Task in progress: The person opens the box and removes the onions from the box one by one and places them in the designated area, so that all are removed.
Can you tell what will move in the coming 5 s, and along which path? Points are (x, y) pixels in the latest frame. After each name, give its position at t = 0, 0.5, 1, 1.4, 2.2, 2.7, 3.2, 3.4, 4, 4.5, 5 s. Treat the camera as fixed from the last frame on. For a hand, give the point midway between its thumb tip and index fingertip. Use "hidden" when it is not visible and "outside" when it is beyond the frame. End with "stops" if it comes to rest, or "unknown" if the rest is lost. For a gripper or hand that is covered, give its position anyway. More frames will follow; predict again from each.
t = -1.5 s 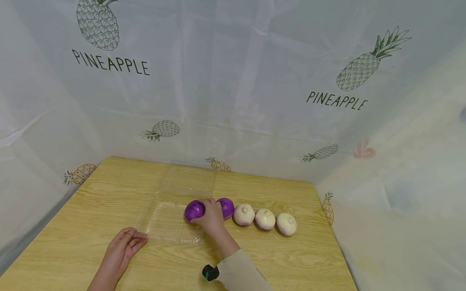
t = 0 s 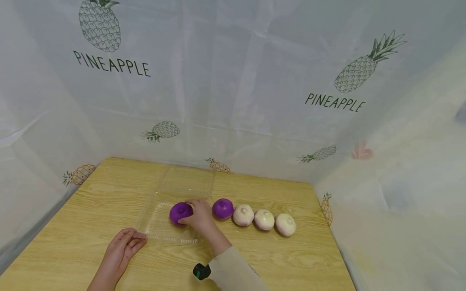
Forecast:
purple onion: (181, 214) (182, 213) (182, 215) (186, 212) (222, 216) (244, 219) (264, 220) (273, 219) (292, 218) (303, 217) (307, 222)
right hand: (180, 214) (178, 215) (177, 217) (180, 214) (218, 217) (241, 221) (264, 221) (273, 221) (294, 218) (305, 218) (310, 223)

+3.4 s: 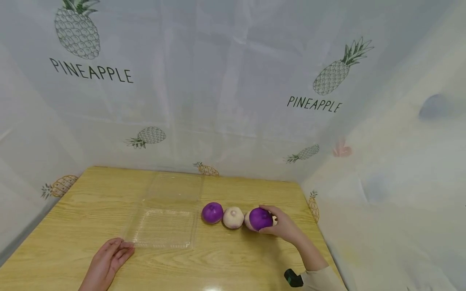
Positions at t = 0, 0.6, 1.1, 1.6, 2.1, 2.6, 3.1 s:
purple onion: (261, 220) (279, 217) (290, 216) (295, 220) (295, 224) stops
right hand: (260, 221) (281, 218) (292, 216) (297, 221) (300, 226) stops

